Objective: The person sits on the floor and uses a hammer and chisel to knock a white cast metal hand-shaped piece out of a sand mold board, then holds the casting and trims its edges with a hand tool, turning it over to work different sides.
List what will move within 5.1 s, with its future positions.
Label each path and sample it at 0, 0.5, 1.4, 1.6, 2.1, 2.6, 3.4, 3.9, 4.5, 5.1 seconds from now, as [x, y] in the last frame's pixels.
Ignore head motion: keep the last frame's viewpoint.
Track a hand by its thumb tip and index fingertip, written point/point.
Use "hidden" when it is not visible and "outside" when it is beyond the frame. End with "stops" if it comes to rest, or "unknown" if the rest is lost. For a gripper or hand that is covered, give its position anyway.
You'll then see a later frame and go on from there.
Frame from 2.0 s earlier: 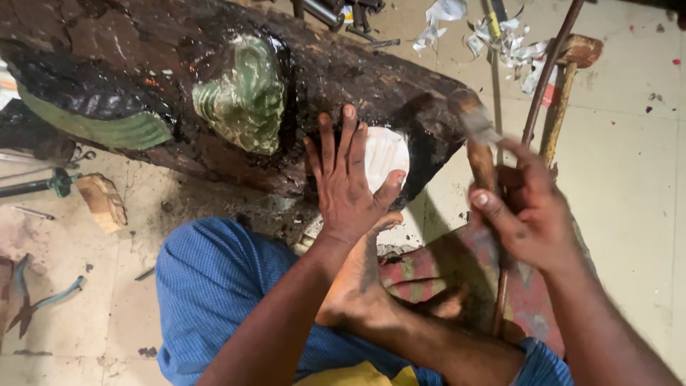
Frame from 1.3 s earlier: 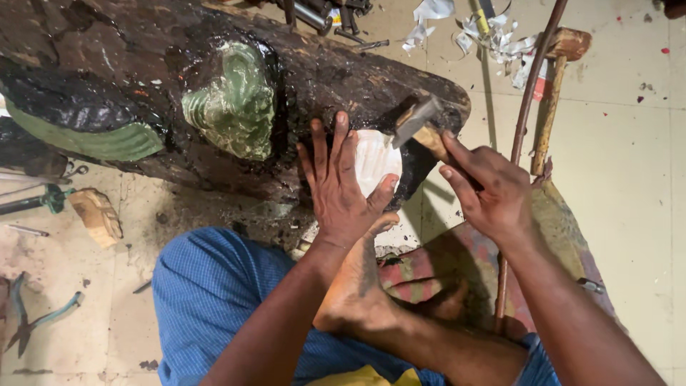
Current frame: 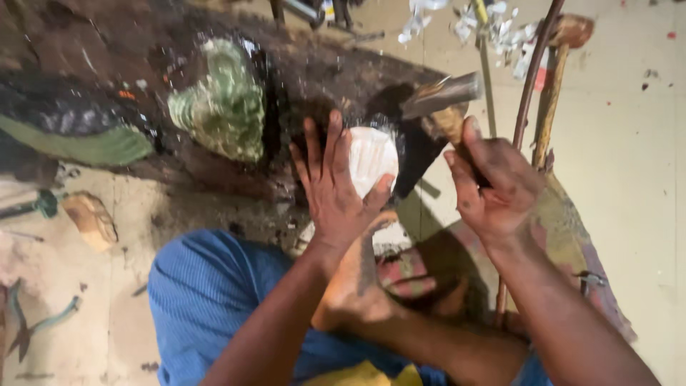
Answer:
small wooden-handled hammer: [474, 155] [465, 160] [478, 150] [460, 148] [457, 144] [462, 143] [455, 155] [449, 146] [463, 127] [443, 145]
left hand: [389, 175]/[344, 128] [389, 174]/[344, 130] [389, 174]/[343, 130] [390, 176]/[342, 129] [391, 177]/[343, 130] [390, 176]/[340, 130] [389, 176]/[344, 129] [386, 173]/[340, 128] [390, 176]/[331, 128] [388, 176]/[320, 130]
right hand: [456, 151]/[469, 125] [448, 152]/[461, 125] [448, 147]/[462, 118] [441, 151]/[446, 115] [427, 148]/[414, 118] [432, 145]/[419, 118] [438, 137]/[427, 126] [427, 138]/[418, 127] [427, 134]/[421, 111] [420, 145]/[398, 113]

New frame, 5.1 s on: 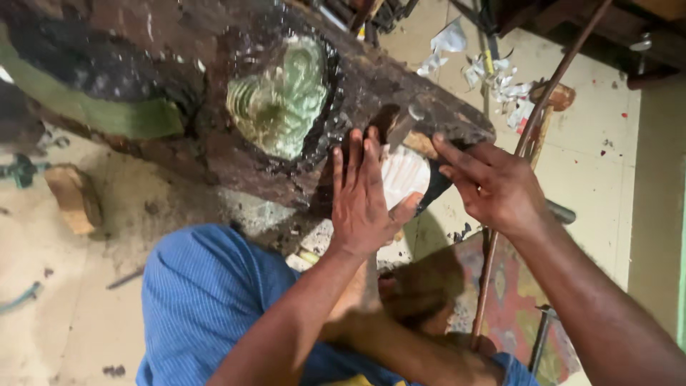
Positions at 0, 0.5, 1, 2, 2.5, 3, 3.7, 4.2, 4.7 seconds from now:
small wooden-handled hammer: [477, 174] [480, 171] [492, 159] [481, 152] [518, 169] [485, 225] [459, 218] [489, 207] [464, 185]
left hand: [418, 194]/[368, 141] [418, 197]/[370, 142] [417, 195]/[370, 143] [415, 194]/[368, 143] [415, 195]/[371, 142] [413, 192]/[375, 141] [409, 187]/[375, 141] [408, 190]/[381, 106] [402, 178]/[370, 107]
right hand: [451, 170]/[443, 139] [457, 169]/[439, 142] [462, 161]/[446, 138] [454, 148]/[456, 115] [497, 177]/[496, 129] [474, 209]/[493, 184] [448, 206]/[470, 185] [480, 195]/[501, 161] [451, 166]/[446, 131]

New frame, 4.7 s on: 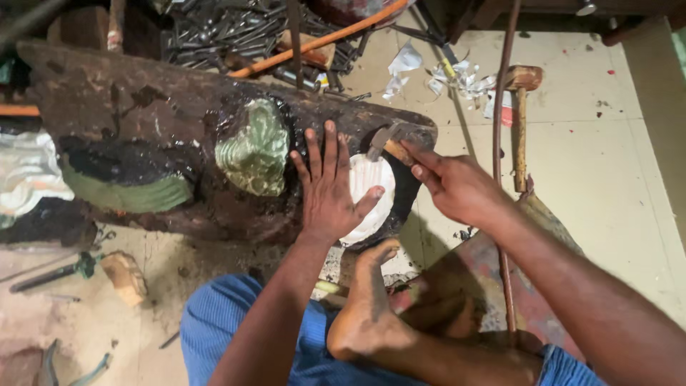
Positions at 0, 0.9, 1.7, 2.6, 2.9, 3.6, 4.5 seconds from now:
small wooden-handled hammer: [437, 180] [437, 201] [442, 209] [425, 225] [499, 278] [501, 275] [513, 301]
white hand-shaped metal piece: [366, 197] [366, 197] [366, 197] [366, 197] [366, 197] [364, 220] outside
left hand: [382, 189]/[337, 136] [382, 191]/[339, 135] [376, 200]/[344, 145] [373, 207]/[344, 147] [371, 202]/[327, 143] [367, 218]/[339, 185] outside/[419, 375]
right hand: [418, 167]/[408, 138] [422, 189]/[414, 161] [427, 201]/[435, 172] [418, 218]/[425, 195] [464, 250]/[468, 235] [440, 264]/[448, 237] outside/[448, 377]

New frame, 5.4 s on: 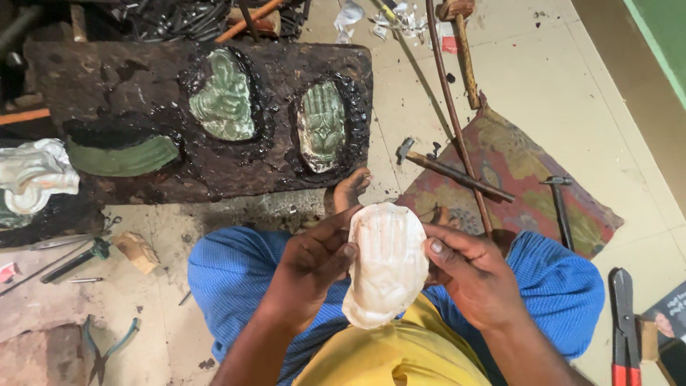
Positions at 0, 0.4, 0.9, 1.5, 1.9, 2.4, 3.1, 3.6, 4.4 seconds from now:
white hand-shaped metal piece: [386, 263] [378, 263] [376, 263] [375, 260] [374, 252] [375, 253] [361, 248] [369, 245] [381, 246]
left hand: [354, 248]/[363, 214] [347, 251]/[354, 221] [345, 249]/[350, 223] [343, 247]/[347, 221] [341, 249]/[343, 220] [344, 259]/[346, 226] [349, 256]/[346, 228] [354, 265]/[355, 237] [354, 267]/[358, 242]
right hand: [436, 247]/[416, 230] [431, 245]/[410, 230] [425, 256]/[405, 232] [420, 252]/[399, 225] [416, 252]/[399, 227] [414, 245]/[399, 225] [385, 275]/[378, 234] [388, 278]/[389, 229] [386, 278]/[410, 240]

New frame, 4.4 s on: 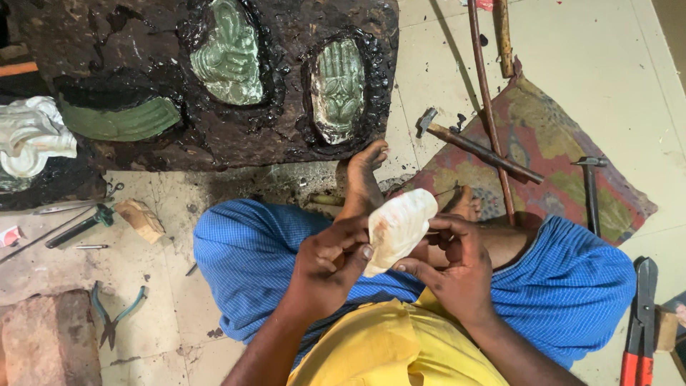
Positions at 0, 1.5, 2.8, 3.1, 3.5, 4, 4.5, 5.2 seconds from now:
white hand-shaped metal piece: [399, 229] [393, 236] [396, 254] [398, 257] [394, 251] [391, 248] [374, 237] [383, 236]
left hand: [369, 250]/[374, 224] [374, 251]/[370, 207] [366, 241]/[367, 216] [371, 244]/[379, 223] [365, 241]/[367, 214] [361, 242]/[355, 205] [345, 237]/[339, 200] [356, 235]/[350, 199]
right hand: [402, 262]/[431, 224] [410, 253]/[425, 230] [429, 232]/[428, 213] [427, 232]/[426, 214] [428, 232]/[426, 215] [429, 234]/[426, 217] [580, 208]/[582, 204] [628, 240]/[617, 238]

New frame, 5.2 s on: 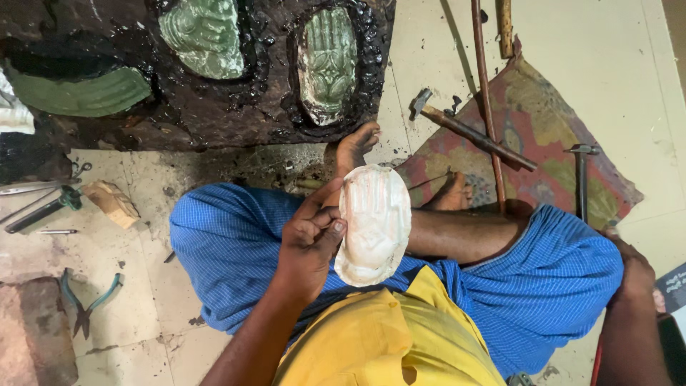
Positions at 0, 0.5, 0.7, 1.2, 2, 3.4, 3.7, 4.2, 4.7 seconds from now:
white hand-shaped metal piece: [373, 225] [370, 225] [378, 225] [400, 234] [410, 233] [413, 234] [420, 235] [416, 230] [409, 230]
left hand: [345, 224]/[340, 185] [343, 224]/[339, 187] [351, 223]/[347, 185] [369, 233]/[370, 195] [380, 229]/[386, 202] [388, 233]/[388, 190] [395, 232]/[396, 192] [391, 228]/[392, 189] [386, 228]/[383, 193]
right hand: [614, 231]/[602, 229] [597, 260]/[587, 250] [592, 268]/[581, 256] [579, 247]/[573, 235] [579, 254]/[570, 244] [559, 243]/[557, 235] [570, 236]/[568, 233] [566, 236]/[563, 224] [562, 248]/[559, 234]

